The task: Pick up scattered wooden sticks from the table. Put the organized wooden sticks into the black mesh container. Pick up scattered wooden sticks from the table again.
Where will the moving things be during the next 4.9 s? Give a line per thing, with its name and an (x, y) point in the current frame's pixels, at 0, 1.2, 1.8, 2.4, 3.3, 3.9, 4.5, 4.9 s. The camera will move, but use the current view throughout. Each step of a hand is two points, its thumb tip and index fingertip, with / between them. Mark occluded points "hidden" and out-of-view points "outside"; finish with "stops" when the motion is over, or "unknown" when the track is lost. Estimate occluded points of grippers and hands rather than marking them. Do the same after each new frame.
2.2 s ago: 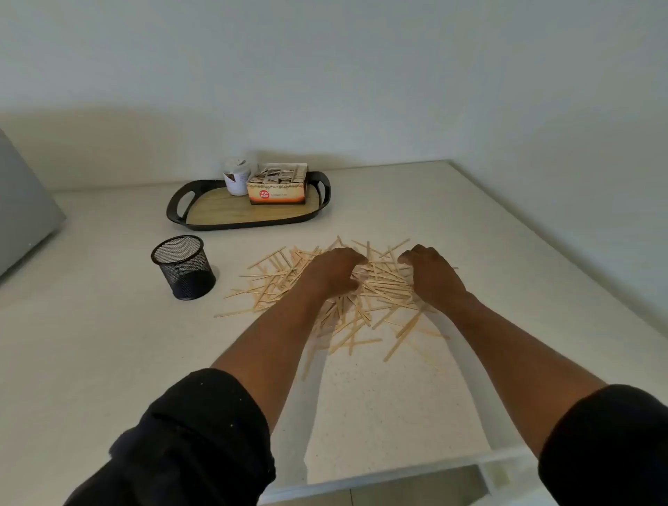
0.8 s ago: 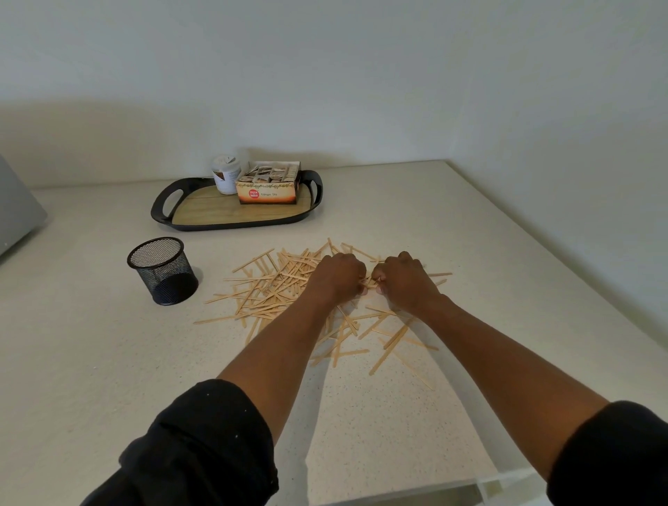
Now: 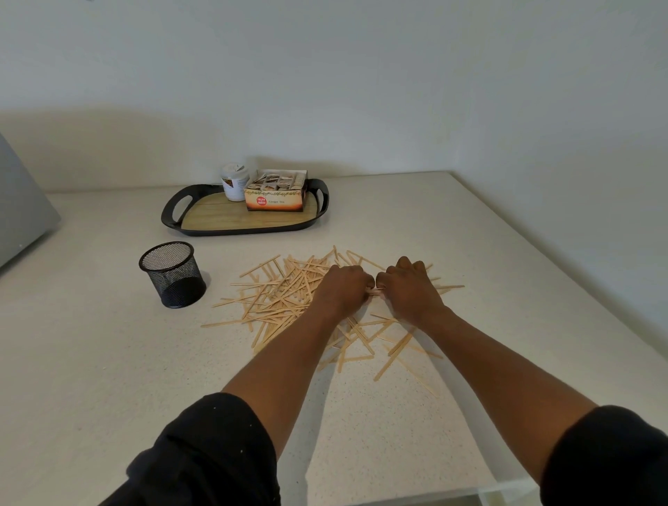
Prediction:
bunch of wooden sticks: (375, 289) (338, 258) (291, 228) (164, 178) (173, 240) (171, 261) (166, 268) (166, 268)
left hand: (368, 289)/(370, 286) (333, 260)/(328, 273) (291, 238)/(297, 240) (176, 192)/(177, 192) (178, 245)/(165, 244) (155, 234)/(163, 232) (189, 291)/(200, 284) (184, 325)/(187, 325)
right hand: (389, 293)/(385, 289) (358, 254)/(355, 274) (290, 208)/(299, 218) (153, 160)/(175, 171) (162, 228)/(173, 238) (172, 227)/(179, 232) (233, 261)/(231, 263) (271, 271)/(264, 270)

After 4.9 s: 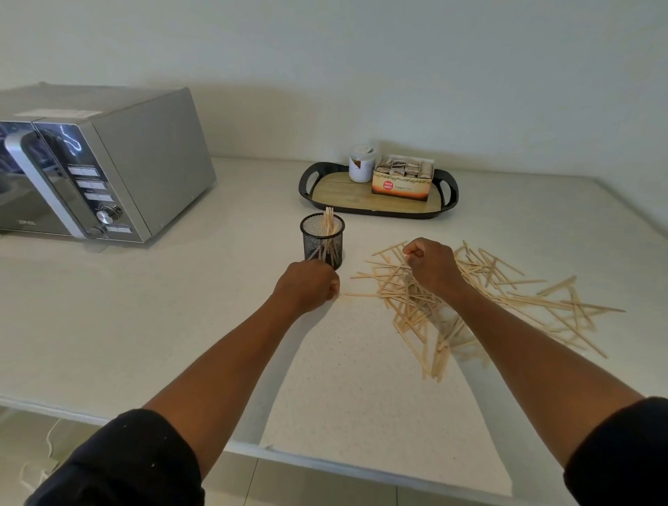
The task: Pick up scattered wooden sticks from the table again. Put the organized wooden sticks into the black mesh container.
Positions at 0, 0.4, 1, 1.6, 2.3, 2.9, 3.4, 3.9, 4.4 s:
bunch of wooden sticks: hidden hidden (423, 280) (424, 285) (427, 286) (431, 282) (439, 267) (444, 252) (419, 220)
left hand: (334, 290)/(334, 290) (367, 298)/(365, 301) (411, 301)/(418, 272) (422, 290)/(423, 275) (418, 284)/(419, 279) (422, 283)/(420, 285) (426, 267)/(428, 274) (441, 252)/(434, 262) (417, 230)/(415, 232)
right hand: (415, 255)/(407, 254) (437, 262)/(427, 260) (450, 276)/(442, 255) (434, 283)/(429, 279) (435, 292)/(435, 289) (450, 290)/(445, 287) (465, 262)/(475, 248) (456, 242)/(452, 261) (415, 205)/(420, 212)

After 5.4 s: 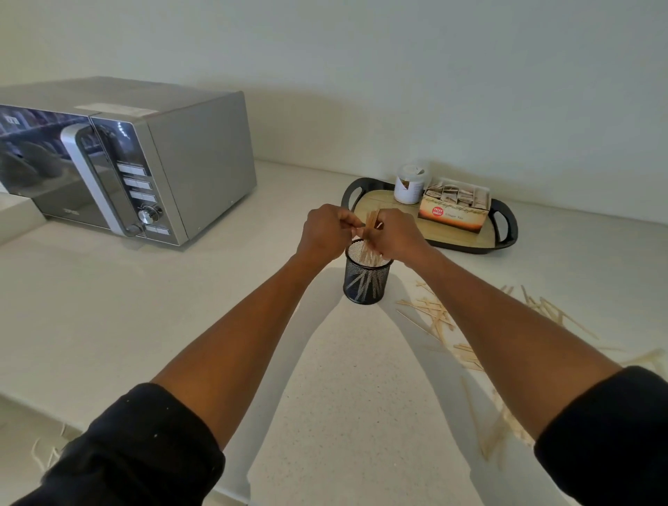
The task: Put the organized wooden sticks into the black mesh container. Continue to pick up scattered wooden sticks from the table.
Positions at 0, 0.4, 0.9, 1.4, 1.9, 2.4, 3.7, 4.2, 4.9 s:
bunch of wooden sticks: (368, 245) (361, 261) (365, 262) (372, 272) (372, 272) (372, 272) hidden hidden hidden
left hand: (353, 231)/(357, 226) (347, 236)/(351, 229) (343, 230)/(347, 224) (379, 237)/(386, 230) (427, 330)/(434, 316) (536, 461)/(507, 383) (486, 359)/(498, 336) (481, 351)/(508, 326) (492, 346)/(492, 344)
right hand: (356, 230)/(368, 236) (354, 241)/(363, 246) (369, 232)/(374, 230) (426, 253)/(424, 252) (507, 313)/(494, 306) (523, 358)/(511, 346) (498, 379)/(509, 369) (506, 364)/(510, 357) (513, 353)/(504, 347)

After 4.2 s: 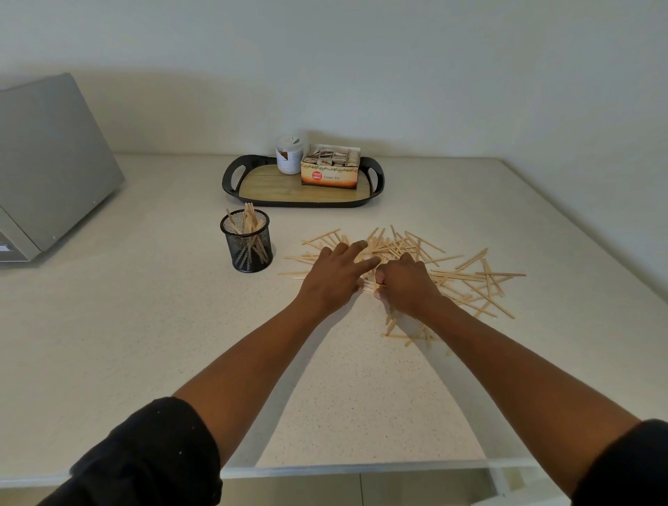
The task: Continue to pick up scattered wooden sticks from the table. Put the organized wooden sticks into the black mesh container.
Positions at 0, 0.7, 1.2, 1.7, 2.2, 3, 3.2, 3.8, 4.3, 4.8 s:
bunch of wooden sticks: (369, 284) (371, 280) (367, 261) (368, 241) (367, 238) (361, 230) (347, 205) (248, 162) (258, 196) (253, 225)
left hand: (356, 284)/(372, 257) (362, 276)/(364, 275) (353, 258)/(355, 262) (361, 240)/(356, 252) (365, 239)/(360, 249) (361, 232)/(363, 236) (339, 214)/(342, 221) (242, 181)/(253, 178) (245, 217)/(257, 209) (246, 211)/(251, 204)
right hand: (376, 288)/(379, 282) (378, 277)/(373, 275) (381, 255)/(385, 244) (382, 256)/(386, 278) (406, 230)/(409, 245) (359, 212)/(366, 220) (340, 193)/(345, 198) (239, 154)/(251, 161) (251, 192)/(262, 198) (254, 210)/(259, 213)

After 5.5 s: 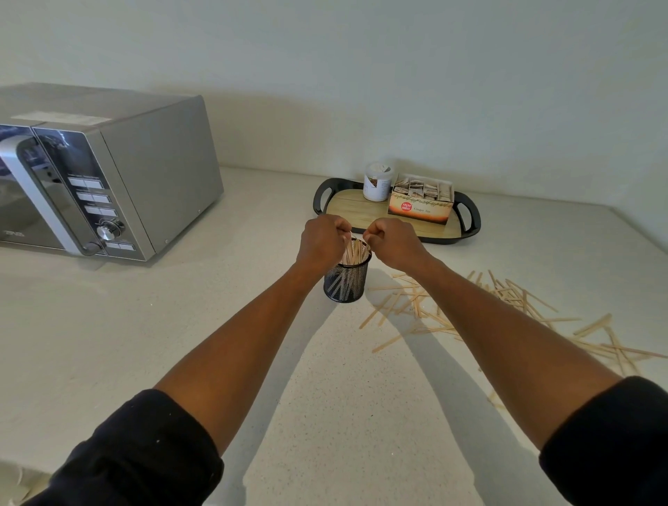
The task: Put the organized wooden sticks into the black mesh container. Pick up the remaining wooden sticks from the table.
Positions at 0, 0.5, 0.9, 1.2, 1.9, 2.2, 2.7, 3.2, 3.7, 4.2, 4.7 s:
bunch of wooden sticks: hidden hidden hidden hidden (421, 304) (421, 304) (415, 304) (421, 322) (441, 328) (441, 329) (447, 330)
left hand: (345, 235)/(347, 228) (338, 213)/(340, 214) (361, 206)/(365, 231) (364, 203)/(369, 224) (411, 317)/(413, 292) (413, 341)/(401, 302) (408, 334)/(386, 301) (414, 334)/(409, 299) (435, 331)/(421, 307) (427, 331)/(428, 319) (432, 325)/(440, 318)
right hand: (368, 234)/(366, 239) (370, 236)/(368, 241) (377, 234)/(369, 240) (380, 234)/(371, 238) (434, 274)/(421, 272) (440, 286)/(423, 271) (424, 284)/(410, 276) (428, 314)/(413, 311) (443, 354)/(434, 306) (444, 334)/(444, 321) (448, 325)/(445, 317)

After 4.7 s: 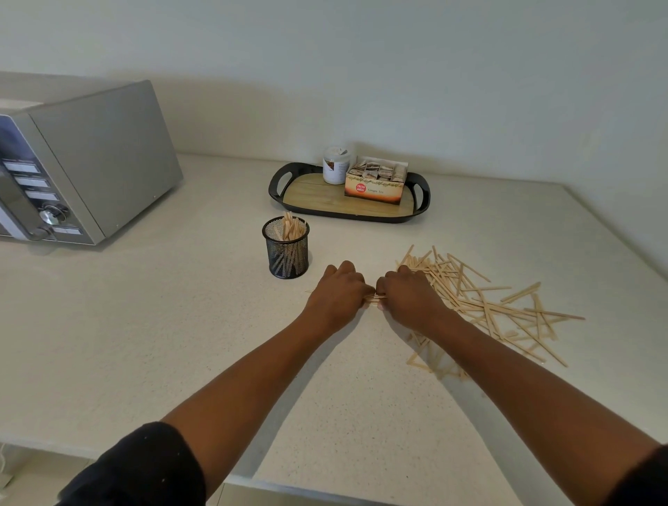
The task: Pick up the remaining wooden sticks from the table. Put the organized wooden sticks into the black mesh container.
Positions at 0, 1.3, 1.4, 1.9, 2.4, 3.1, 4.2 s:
bunch of wooden sticks: (375, 298) (383, 258) (387, 261) (396, 246) (369, 217) (281, 167) (284, 234)
left hand: (364, 295)/(374, 289) (370, 262)/(368, 276) (377, 265)/(375, 279) (387, 257)/(389, 268) (360, 232)/(360, 243) (275, 189)/(277, 196) (275, 214)/(278, 209)
right hand: (380, 295)/(380, 288) (392, 258)/(391, 272) (390, 253)/(391, 270) (389, 236)/(390, 242) (359, 207)/(361, 205) (272, 163)/(276, 170) (273, 190)/(283, 201)

